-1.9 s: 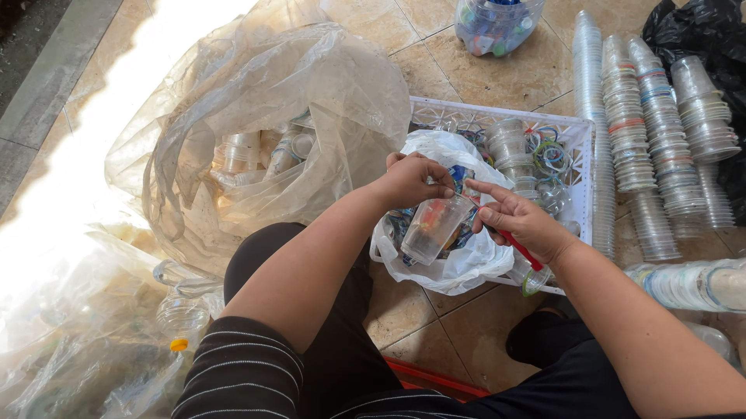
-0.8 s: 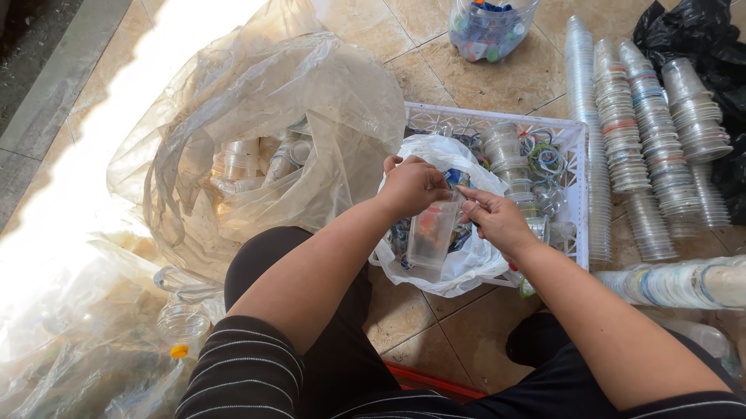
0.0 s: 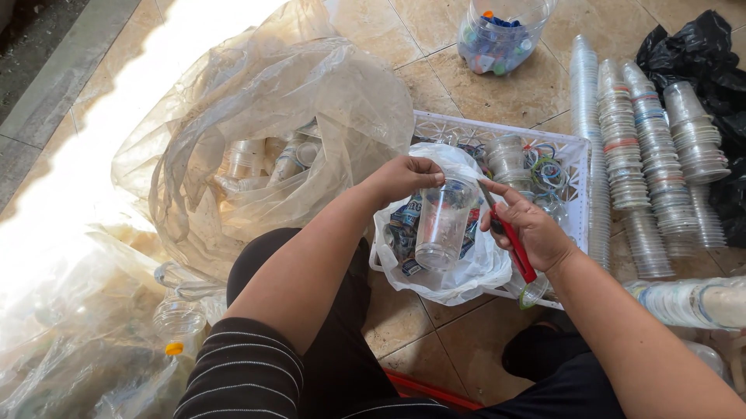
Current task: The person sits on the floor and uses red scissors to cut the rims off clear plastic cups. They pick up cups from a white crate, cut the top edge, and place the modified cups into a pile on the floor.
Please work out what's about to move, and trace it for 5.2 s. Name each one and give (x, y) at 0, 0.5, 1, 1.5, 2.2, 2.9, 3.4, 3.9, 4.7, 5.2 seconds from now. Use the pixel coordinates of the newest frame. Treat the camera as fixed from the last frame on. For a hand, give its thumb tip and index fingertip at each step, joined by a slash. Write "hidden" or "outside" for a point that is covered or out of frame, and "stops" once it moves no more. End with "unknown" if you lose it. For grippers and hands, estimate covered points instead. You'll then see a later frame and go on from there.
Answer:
clear plastic cup: (443, 225) (443, 224) (443, 224) (439, 241) (435, 217) (448, 217) (448, 217) (433, 235) (442, 219) (446, 221)
left hand: (442, 177)/(443, 181) (443, 179)/(445, 182) (444, 180)/(446, 182) (455, 190)/(451, 192) (431, 166)/(432, 170) (441, 168)/(443, 173) (441, 171)/(443, 176) (450, 192)/(450, 193) (439, 170)/(440, 177) (447, 174)/(447, 180)
right hand: (499, 202)/(484, 182) (495, 207)/(480, 188) (494, 207)/(481, 187) (482, 212)/(473, 194) (501, 213)/(495, 202) (500, 203)/(486, 182) (502, 200)/(489, 183) (484, 213)/(470, 196) (501, 203)/(488, 181) (497, 203)/(485, 182)

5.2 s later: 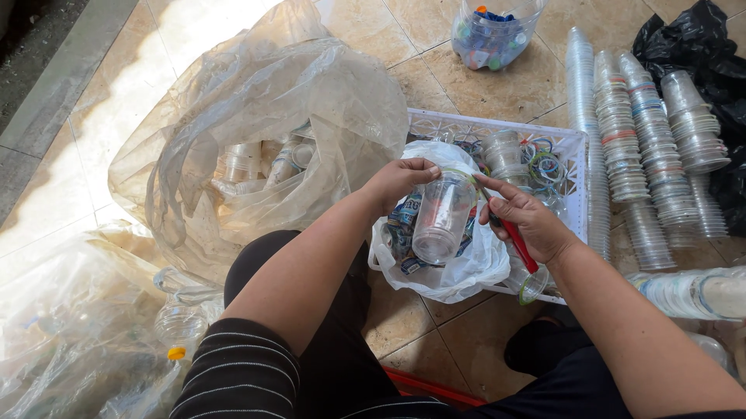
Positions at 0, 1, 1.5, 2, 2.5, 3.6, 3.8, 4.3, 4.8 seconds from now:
red-handled cutter: (512, 233) (518, 243) (507, 237) (509, 239) (532, 232) (721, 284) outside outside (702, 350)
clear plastic cup: (443, 218) (439, 223) (433, 223) (438, 205) (456, 186) (738, 244) outside outside (698, 348)
left hand: (443, 170)/(443, 176) (446, 175)/(442, 177) (434, 175)/(434, 179) (421, 161)/(421, 165) (425, 156)/(424, 158) (517, 185)/(510, 194) (545, 205)/(550, 219) (573, 229)/(565, 234) (563, 231)/(554, 230)
right hand: (494, 198)/(481, 178) (496, 210)/(488, 197) (487, 203)/(479, 187) (486, 199)/(489, 199) (504, 192)/(513, 192) (699, 227)/(721, 217) outside outside (680, 345)/(710, 346)

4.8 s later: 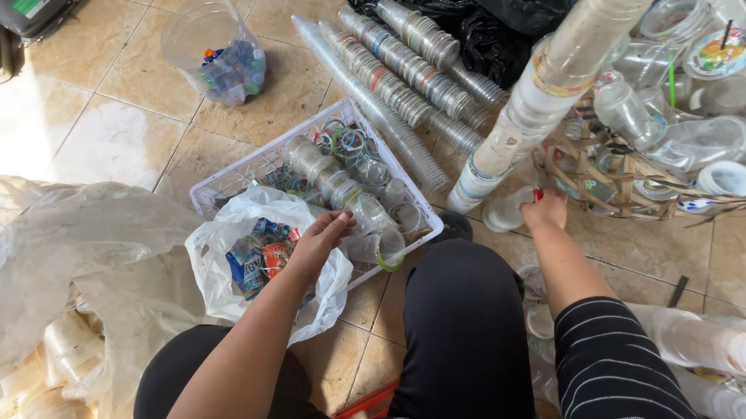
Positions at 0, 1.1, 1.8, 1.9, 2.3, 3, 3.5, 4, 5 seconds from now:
red-handled cutter: (537, 197) (420, 168) (392, 170) (392, 153) (342, 199) (296, 245) (297, 227) (260, 241) hidden
clear plastic cup: (511, 211) (496, 202) stops
clear plastic cup: hidden hidden (377, 195) (374, 187) (265, 207) (259, 259) (239, 254) (232, 278) (245, 308)
left hand: (344, 214)/(350, 212) (316, 208)/(321, 205) (270, 197)/(277, 194) (271, 199)/(275, 195) (248, 243)/(216, 203) (227, 244)/(212, 252) (201, 258)/(192, 263) (223, 274)/(202, 243) (220, 275)/(226, 275)
right hand: (522, 205)/(541, 190) (403, 189)/(407, 178) (390, 177)/(397, 178) (388, 162)/(396, 161) (303, 184)/(312, 180) (286, 263)/(281, 233) (280, 241)/(293, 237) (258, 256)/(263, 252) (243, 277)/(232, 268)

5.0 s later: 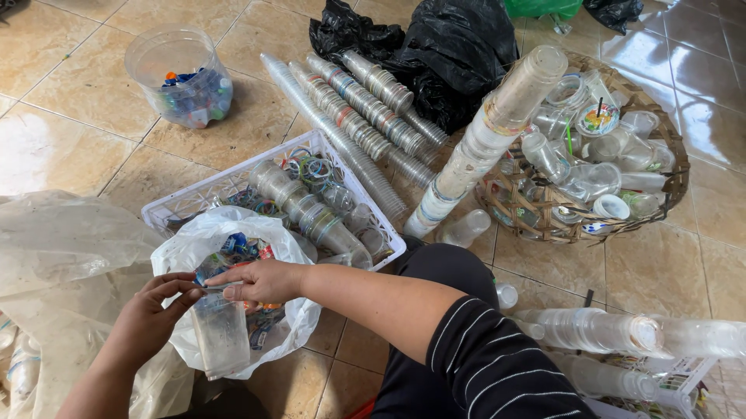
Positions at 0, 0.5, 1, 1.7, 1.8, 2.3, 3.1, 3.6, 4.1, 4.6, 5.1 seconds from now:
clear plastic cup: (221, 332) (219, 336) (214, 337) (218, 322) (217, 325) (215, 324) (207, 331) (207, 329) (205, 328) (204, 328) (215, 302)
left hand: (196, 295)/(201, 296) (198, 294)/(201, 297) (200, 293)/(199, 295) (199, 287)/(199, 290) (195, 288)/(194, 291) (182, 287)/(185, 279) (191, 287)/(195, 293) (192, 285)/(195, 287) (189, 285)/(195, 289) (188, 286)/(193, 290) (198, 272)/(196, 272)
right hand: (229, 296)/(212, 287) (228, 295)/(212, 289) (227, 293)/(215, 287) (236, 274)/(227, 269) (225, 282)/(211, 269) (228, 276)/(214, 275) (223, 283)/(209, 284) (220, 282)/(209, 280) (218, 286)/(206, 282) (219, 282)/(206, 282) (226, 263)/(213, 258)

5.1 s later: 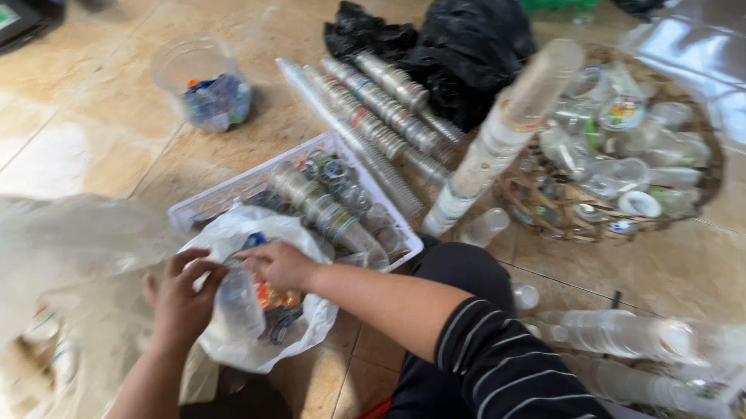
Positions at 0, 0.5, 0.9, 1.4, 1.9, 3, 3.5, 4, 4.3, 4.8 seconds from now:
red-handled cutter: hidden (341, 250) (322, 260) (316, 259) (335, 247) (325, 254) (319, 255) (326, 255) (309, 261) (314, 259)
clear plastic cup: (239, 303) (257, 289) (262, 284) (269, 297) (271, 291) (273, 284) (261, 280) (258, 300) (273, 304) (271, 291)
left hand: (223, 274)/(221, 274) (223, 260)/(226, 259) (224, 252)/(230, 250) (239, 252)/(246, 243) (242, 251)/(245, 254) (245, 250)/(248, 253) (220, 249)/(230, 253) (239, 258)/(240, 245) (251, 258)/(251, 259) (253, 258)/(254, 259)
right hand: (249, 265)/(237, 260) (301, 217)/(294, 212) (285, 237)/(268, 231) (290, 244)/(275, 241) (308, 223)/(302, 217) (294, 235)/(285, 229) (286, 231)/(270, 221) (289, 245)/(272, 243) (284, 251)/(270, 247) (299, 236)/(293, 230)

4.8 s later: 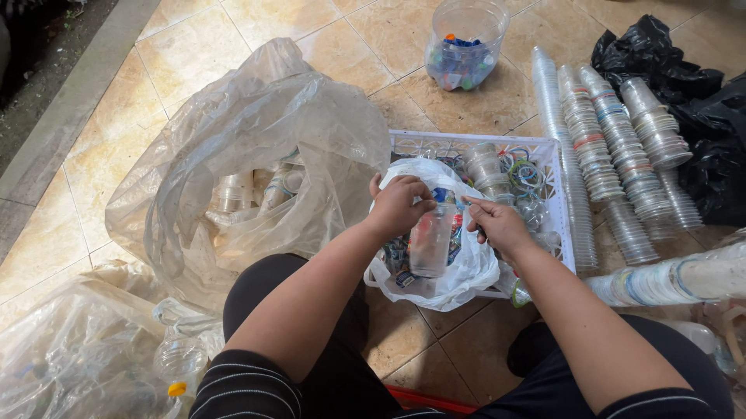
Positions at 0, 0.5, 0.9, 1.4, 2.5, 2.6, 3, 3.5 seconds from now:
red-handled cutter: (486, 235) (494, 237) (488, 239) (483, 249) (486, 260) (489, 267) (461, 222) (484, 205)
clear plastic cup: (430, 237) (433, 228) (423, 243) (417, 242) (430, 174) (431, 172) (416, 191) (441, 181)
left hand: (434, 201)/(432, 203) (419, 188)/(420, 191) (426, 200)/(427, 199) (432, 205)/(429, 204) (432, 181)/(432, 181) (435, 183)/(435, 185) (392, 161)/(389, 163) (413, 162)/(409, 164)
right hand: (473, 206)/(467, 198) (480, 201)/(465, 187) (468, 213)/(454, 203) (459, 214)/(447, 204) (458, 219)/(453, 212) (458, 220)/(455, 226) (444, 224)/(451, 231) (473, 197)/(473, 202)

